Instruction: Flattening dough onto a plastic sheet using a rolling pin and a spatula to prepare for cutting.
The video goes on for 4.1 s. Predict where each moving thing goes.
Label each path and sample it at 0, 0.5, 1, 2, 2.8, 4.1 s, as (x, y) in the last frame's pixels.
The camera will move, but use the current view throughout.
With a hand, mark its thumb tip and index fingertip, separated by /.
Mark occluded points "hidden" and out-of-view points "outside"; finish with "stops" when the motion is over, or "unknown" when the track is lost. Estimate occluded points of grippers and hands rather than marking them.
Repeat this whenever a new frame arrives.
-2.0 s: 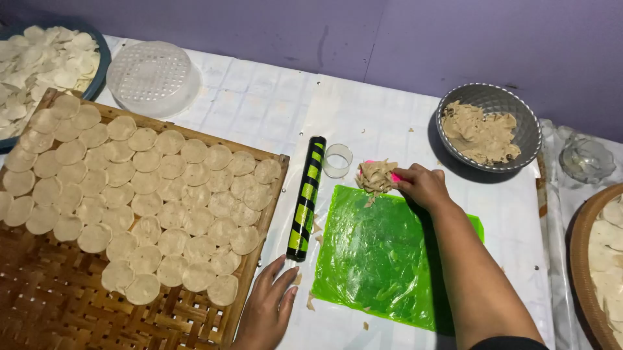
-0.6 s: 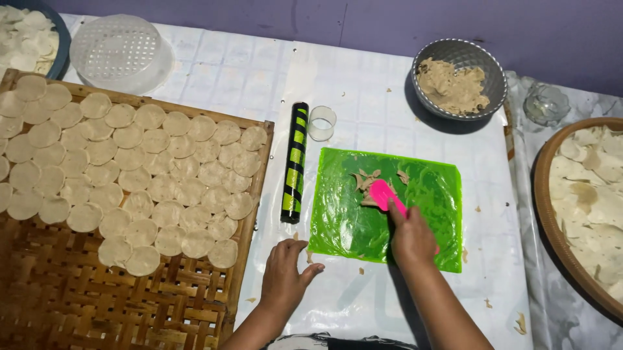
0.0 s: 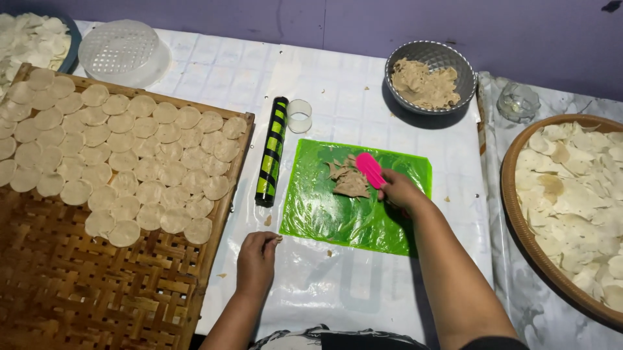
pink spatula: (373, 173) (366, 195) (443, 106) (417, 99) (409, 100) (363, 179)
green and black striped rolling pin: (272, 152) (272, 152) (272, 152) (272, 152) (272, 152) (276, 137)
portion of beige dough: (349, 179) (344, 184) (356, 192) (360, 203) (360, 203) (346, 180)
gray bowl of dough: (430, 78) (430, 78) (430, 78) (429, 92) (427, 88) (428, 81)
left hand: (275, 241)/(276, 237) (324, 221)/(320, 217) (348, 175)/(345, 147) (397, 119)/(387, 93) (399, 118)/(381, 94) (294, 163)/(276, 139)
right hand: (383, 186)/(374, 174) (380, 213)/(369, 194) (445, 122)/(450, 123) (419, 111)/(422, 115) (407, 104)/(405, 106) (377, 204)/(366, 186)

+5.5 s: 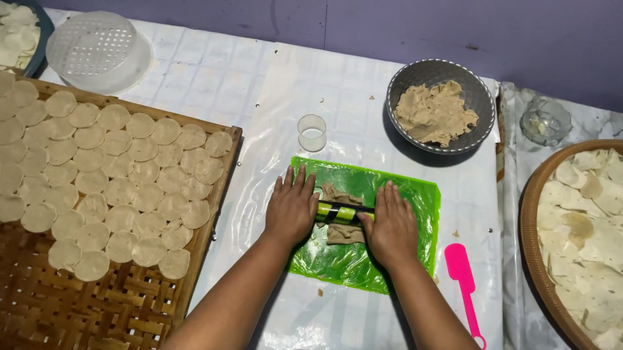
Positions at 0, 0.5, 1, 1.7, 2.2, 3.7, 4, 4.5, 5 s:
green and black striped rolling pin: (341, 213) (341, 218) (348, 243) (355, 207) (342, 241) (343, 205) (345, 197) (348, 183) (343, 200)
portion of beige dough: (342, 216) (342, 215) (349, 213) (353, 218) (348, 214) (345, 236) (346, 233) (347, 223) (342, 227)
left hand: (317, 196)/(311, 173) (322, 210)/(312, 181) (325, 249)/(318, 214) (323, 160)/(315, 135) (315, 234)/(310, 206) (296, 214)/(320, 188) (321, 207)/(321, 177) (325, 158)/(317, 139) (317, 188)/(311, 164)
right hand: (361, 212)/(383, 186) (360, 216)/(384, 187) (365, 254)/(391, 223) (388, 164)/(402, 150) (366, 237)/(388, 210) (367, 211)/(383, 209) (369, 189)/(381, 192) (372, 159)/(385, 147) (362, 186)/(381, 170)

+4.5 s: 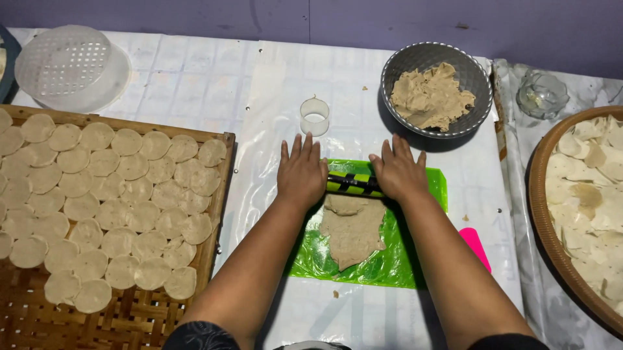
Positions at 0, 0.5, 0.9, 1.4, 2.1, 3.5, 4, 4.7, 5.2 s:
green and black striped rolling pin: (350, 184) (345, 208) (348, 212) (356, 190) (357, 227) (340, 310) (355, 343) stops
green plastic sheet: (366, 223) (366, 223) (366, 223) (366, 223) (366, 223) (366, 223) (362, 235) (360, 224) (358, 211)
portion of beige dough: (353, 224) (349, 230) (351, 230) (352, 235) (350, 232) (344, 234) (349, 238) (346, 230) (345, 215)
left hand: (324, 161)/(314, 142) (320, 192)/(311, 169) (325, 191)/(312, 171) (327, 160)/(314, 139) (327, 177)/(316, 149) (314, 244)/(306, 212) (285, 209)/(272, 196) (285, 206)/(286, 196) (286, 203)/(271, 181)
right hand: (372, 158)/(384, 143) (366, 186)/(383, 167) (370, 191)/(387, 166) (398, 140)/(400, 138) (378, 175)/(391, 152) (379, 235)/(382, 210) (433, 228)/(446, 225) (434, 222)/(435, 221) (412, 248)/(424, 231)

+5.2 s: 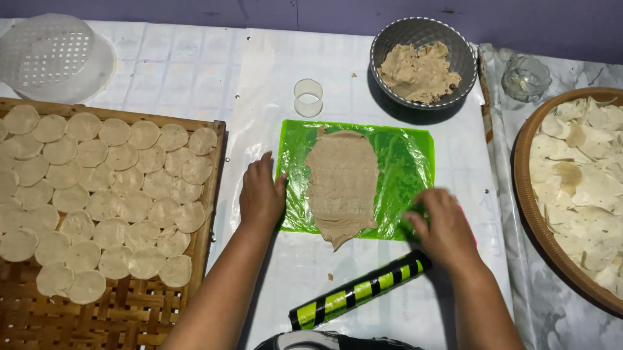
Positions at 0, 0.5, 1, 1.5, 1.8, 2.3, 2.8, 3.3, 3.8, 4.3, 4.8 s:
green and black striped rolling pin: (360, 291) (376, 300) (338, 184) (339, 154) (346, 141) (344, 153) (342, 165) (338, 188) (336, 211) (331, 237) (333, 266)
portion of beige dough: (342, 187) (342, 187) (339, 184) (344, 197) (348, 199) (344, 193) (343, 186) (339, 192) (337, 191) (334, 201) (336, 209)
left hand: (283, 175)/(269, 153) (288, 196)/(280, 199) (304, 185)/(301, 161) (321, 147)/(312, 137) (313, 125)/(309, 124) (318, 136)/(303, 114) (312, 127)/(299, 116) (306, 166)/(299, 144) (303, 190)/(293, 177) (305, 214)/(295, 189) (294, 258)/(297, 242)
right hand: (407, 215)/(418, 199) (404, 306)/(390, 277) (357, 199)/(358, 170) (366, 146)/(380, 136) (369, 115)/(383, 122) (366, 135)/(383, 113) (372, 129)/(383, 115) (358, 164)/(366, 144) (359, 175)/(369, 158) (364, 206)/(373, 182) (373, 270)/(383, 241)

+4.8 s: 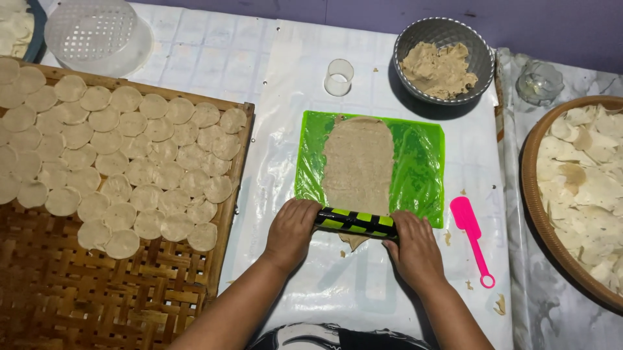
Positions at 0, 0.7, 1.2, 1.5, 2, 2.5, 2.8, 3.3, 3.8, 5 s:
pink spatula: (472, 235) (472, 235) (472, 235) (472, 235) (472, 235) (471, 212) (372, 209) (375, 210) (449, 227) (445, 170)
green and black striped rolling pin: (354, 223) (352, 139) (358, 122) (359, 115) (350, 109) stops
portion of beige dough: (357, 175) (355, 177) (360, 180) (360, 174) (355, 163) stops
left hand: (314, 220)/(319, 204) (328, 131)/(314, 109) (323, 97)/(310, 71) (329, 82)/(313, 61) (290, 153)/(279, 132) (346, 244)/(353, 227) (343, 239)/(350, 225) (350, 242)/(352, 224) (357, 223)/(356, 216) (294, 171)/(297, 175)
right hand: (387, 237)/(397, 211) (374, 141)/(397, 126) (385, 93)/(396, 103) (391, 90)/(394, 101) (426, 198)/(434, 192) (470, 231)/(477, 220) (377, 216)/(380, 211) (383, 220)/(385, 216) (454, 242)/(457, 240) (439, 194)/(433, 195)

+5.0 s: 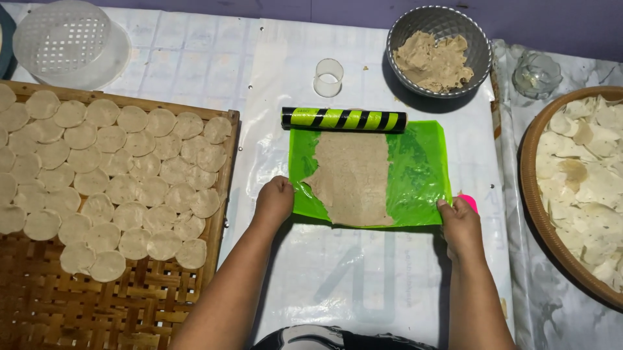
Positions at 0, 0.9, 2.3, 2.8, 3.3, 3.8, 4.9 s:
green and black striped rolling pin: (344, 120) (346, 141) (333, 192) (328, 201) (333, 226) (329, 250) (338, 166)
green plastic sheet: (370, 174) (366, 197) stops
portion of beige dough: (351, 178) (351, 199) (349, 196) (346, 190) (346, 196) (347, 185) (345, 203)
left hand: (289, 183)/(292, 187) (291, 205)/(290, 208) (307, 148)/(300, 126) (300, 173)/(286, 145) (303, 184)/(288, 163) (302, 247)/(290, 215) (313, 131)/(303, 110)
right hand: (440, 201)/(433, 203) (403, 165)/(405, 137) (361, 156)/(372, 136) (355, 180)/(362, 155) (364, 184)/(377, 161) (351, 253)/(358, 217) (361, 137)/(371, 116)

